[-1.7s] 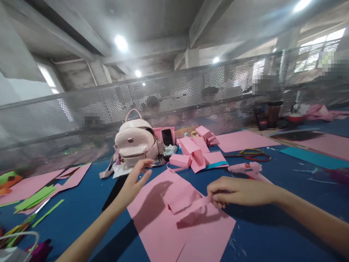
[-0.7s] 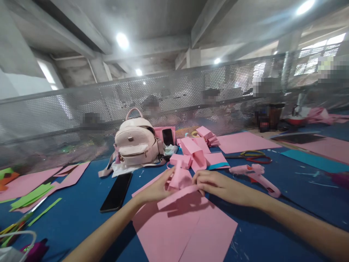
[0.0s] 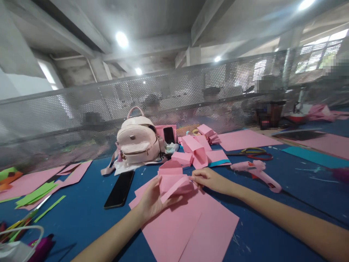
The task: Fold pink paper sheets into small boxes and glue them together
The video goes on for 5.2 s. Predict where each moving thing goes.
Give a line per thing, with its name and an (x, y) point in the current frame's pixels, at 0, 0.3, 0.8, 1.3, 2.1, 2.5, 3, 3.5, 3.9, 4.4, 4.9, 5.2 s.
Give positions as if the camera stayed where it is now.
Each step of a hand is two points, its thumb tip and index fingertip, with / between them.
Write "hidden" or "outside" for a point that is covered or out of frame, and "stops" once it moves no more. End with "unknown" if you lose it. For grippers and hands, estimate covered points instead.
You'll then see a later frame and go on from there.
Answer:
small pink paper box with open flap: (172, 178) (175, 179) (176, 179) (176, 174) (169, 171) stops
narrow pink paper strip: (176, 188) (177, 182) (178, 183) (180, 179) (178, 182) (180, 180) (179, 182) (179, 173) (178, 170) (180, 183) (184, 199) (184, 202)
left hand: (162, 175)/(175, 178) (166, 179)/(170, 175) (167, 181)/(170, 177) (168, 181)/(168, 172) (154, 171)/(152, 164) (166, 182)/(170, 179) (170, 186)/(171, 192) (166, 176)/(165, 181) (156, 169)/(157, 172) (172, 181)/(169, 188) (178, 199)/(182, 200) (177, 201)/(184, 201)
right hand: (189, 177)/(198, 186) (193, 181)/(201, 190) (197, 186)/(201, 192) (192, 175)/(199, 184) (194, 172)/(201, 181) (193, 173)/(197, 182) (191, 176)/(193, 183) (196, 165)/(197, 173) (193, 171)/(193, 179) (194, 172)/(193, 177) (186, 204)/(178, 191) (186, 205)/(185, 201)

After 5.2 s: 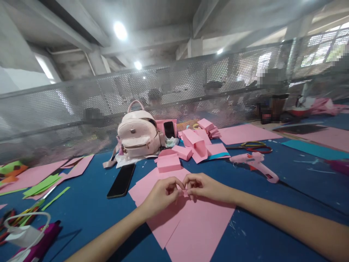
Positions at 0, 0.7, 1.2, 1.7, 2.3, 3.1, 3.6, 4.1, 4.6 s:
narrow pink paper strip: (184, 191) (184, 192) (183, 192) (182, 184) (182, 189) (183, 188) (182, 188) (182, 189) (181, 183)
left hand: (177, 190)/(184, 191) (184, 192)/(185, 192) (183, 192)/(183, 193) (181, 185)/(176, 172) (185, 188)/(182, 183) (188, 187)/(178, 185) (188, 187)/(178, 186) (188, 188)/(180, 188) (182, 182)/(172, 174)
right hand: (185, 194)/(185, 190) (185, 194)/(187, 194) (184, 195)/(187, 195) (185, 189)/(187, 190) (184, 189)/(187, 189) (182, 189)/(187, 190) (184, 188)/(188, 190) (184, 188)/(187, 189) (184, 184)/(185, 183)

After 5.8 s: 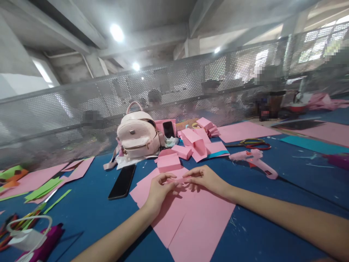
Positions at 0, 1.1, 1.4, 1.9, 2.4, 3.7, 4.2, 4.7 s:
narrow pink paper strip: (181, 180) (181, 183) (179, 186) (183, 182) (181, 182) (197, 199) (200, 197) (199, 197)
left hand: (180, 180)/(175, 177) (180, 182)/(174, 177) (185, 187)/(178, 180) (180, 179)/(177, 180) (177, 180)/(177, 180) unknown
right hand: (184, 179)/(182, 178) (185, 181)/(190, 186) (184, 188)/(185, 188) (185, 183)/(190, 186) (190, 182)/(191, 186) (200, 194)/(201, 194) (200, 190)/(200, 192) (200, 191)/(199, 194)

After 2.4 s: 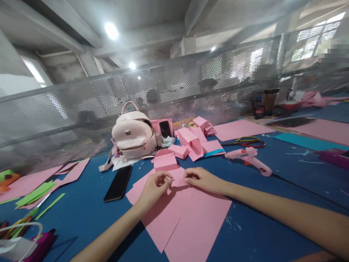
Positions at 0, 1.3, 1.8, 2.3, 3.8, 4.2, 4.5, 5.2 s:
narrow pink paper strip: (178, 182) (194, 199) (197, 196) (195, 196) (192, 196) (190, 193) (187, 195) (194, 193)
right hand: (186, 181)/(188, 185) (196, 193)/(198, 194) (196, 189)/(197, 191) (197, 190)/(195, 193) (198, 193)/(194, 197) (197, 192)/(192, 197) (196, 188)/(191, 194) (199, 200)/(192, 194)

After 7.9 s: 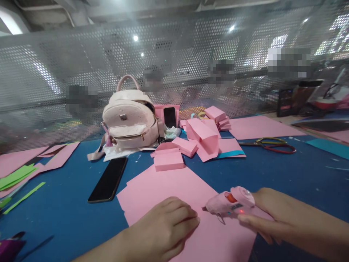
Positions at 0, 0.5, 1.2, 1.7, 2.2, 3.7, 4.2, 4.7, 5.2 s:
pink hot glue gun: (236, 204) (233, 202) (236, 205) (234, 204) (238, 203) hidden (267, 159) (273, 162) (279, 165)
right hand: (232, 209)/(263, 239) (231, 209)/(259, 233) (231, 211)/(265, 241) stops

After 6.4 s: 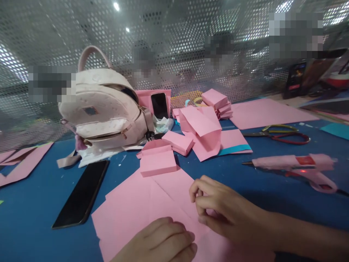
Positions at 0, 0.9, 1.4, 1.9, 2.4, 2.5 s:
right hand: (203, 215)/(210, 224) (202, 216)/(203, 222) (202, 217)/(205, 223) (202, 218)/(205, 225) (201, 217)/(204, 222) (201, 217)/(204, 222)

